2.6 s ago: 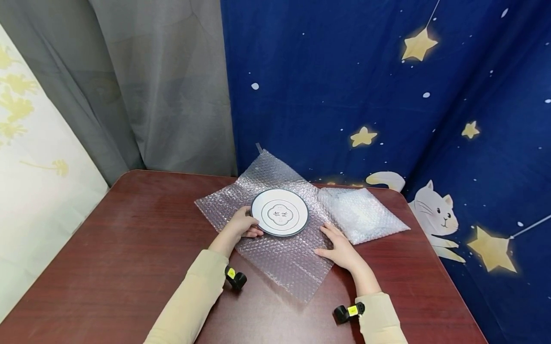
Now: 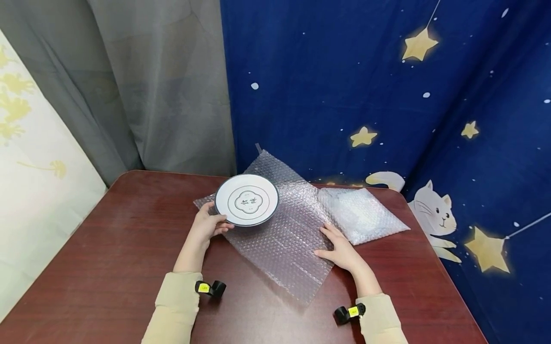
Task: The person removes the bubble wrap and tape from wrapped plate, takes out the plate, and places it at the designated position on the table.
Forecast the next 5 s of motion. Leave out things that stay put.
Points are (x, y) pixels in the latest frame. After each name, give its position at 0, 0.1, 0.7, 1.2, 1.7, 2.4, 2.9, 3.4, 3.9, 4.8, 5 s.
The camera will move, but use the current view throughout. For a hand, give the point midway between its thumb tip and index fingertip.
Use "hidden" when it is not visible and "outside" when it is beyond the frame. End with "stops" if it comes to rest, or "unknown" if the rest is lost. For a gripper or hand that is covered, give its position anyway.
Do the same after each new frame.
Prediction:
white plate with dark rim: (247, 200) (244, 199) (228, 194) (212, 191) (197, 191) (181, 192) (172, 193) (164, 196) (158, 201) (158, 206) (157, 205)
left hand: (214, 209) (211, 209) (195, 206) (182, 206) (168, 208) (153, 211) (144, 214) (139, 218) (133, 224) (132, 228) (132, 229)

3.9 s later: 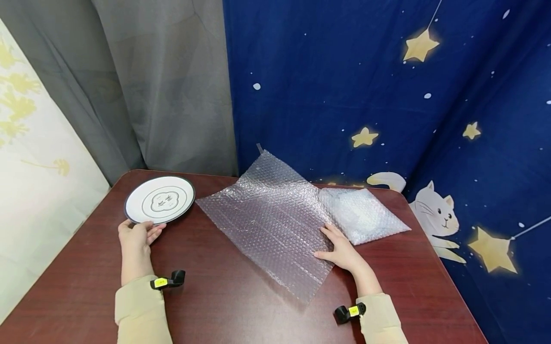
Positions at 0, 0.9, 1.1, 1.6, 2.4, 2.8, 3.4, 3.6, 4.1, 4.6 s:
left hand: (135, 222) (134, 226) (134, 227) (134, 228) (134, 226) (130, 226) (131, 221) (136, 216) (146, 204) (170, 197)

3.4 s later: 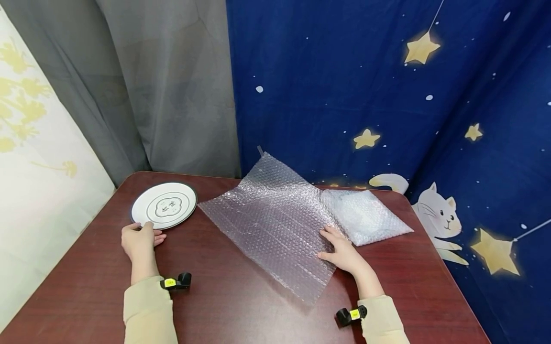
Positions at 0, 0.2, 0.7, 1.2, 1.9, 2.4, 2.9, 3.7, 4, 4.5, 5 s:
left hand: (135, 225) (139, 220) (150, 208) (173, 202) (206, 200) (231, 203) (255, 207) (294, 211) (309, 215) (330, 227) (341, 236)
right hand: (315, 243) (315, 242) (322, 236) (336, 229) (359, 224) (378, 222) (390, 221) (396, 214) (399, 212) stops

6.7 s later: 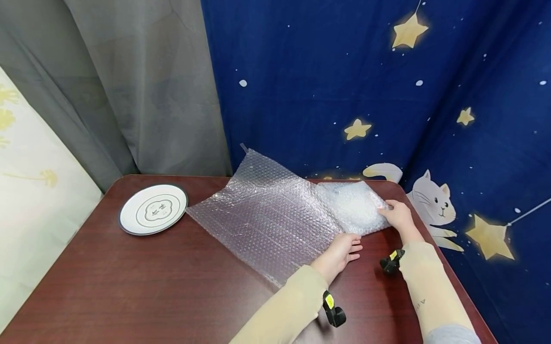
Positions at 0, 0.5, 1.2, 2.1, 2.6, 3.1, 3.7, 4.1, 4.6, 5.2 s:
bubble-wrapped plate: (357, 207) (359, 210) (361, 212) (367, 212) (374, 211) (382, 207) (387, 207) (387, 207) (381, 206) (367, 206)
left hand: (358, 238) (358, 237) (354, 235) (358, 235) (365, 235) (371, 231) (375, 228) (370, 224) (362, 226) (347, 226)
right hand: (380, 206) (381, 210) (385, 216) (395, 219) (402, 219) (412, 215) (421, 214) (421, 216) (416, 215) (403, 214)

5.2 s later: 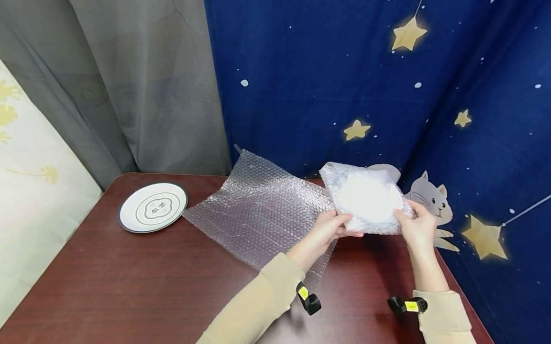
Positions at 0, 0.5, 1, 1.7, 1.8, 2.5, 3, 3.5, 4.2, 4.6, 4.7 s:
bubble-wrapped plate: (365, 198) (351, 198) (335, 198) (315, 200) (312, 201) (293, 203) (285, 207) (281, 210) stops
left hand: (346, 219) (329, 220) (311, 222) (292, 221) (289, 222) (265, 224) (258, 224) (254, 227) stops
right hand: (398, 205) (382, 205) (365, 207) (343, 211) (341, 211) (319, 214) (309, 217) (304, 219) (301, 218) stops

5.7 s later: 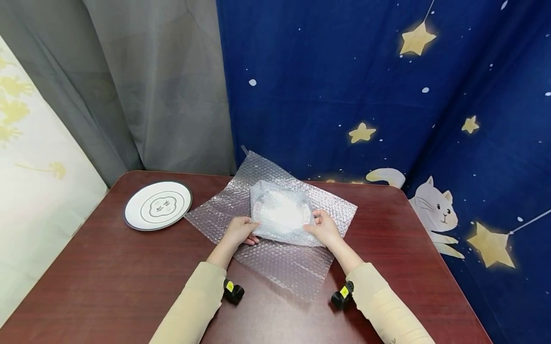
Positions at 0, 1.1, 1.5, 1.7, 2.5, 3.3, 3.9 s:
right hand: (303, 220) (301, 210) (292, 205) (285, 202) (264, 206) (253, 215) (253, 215)

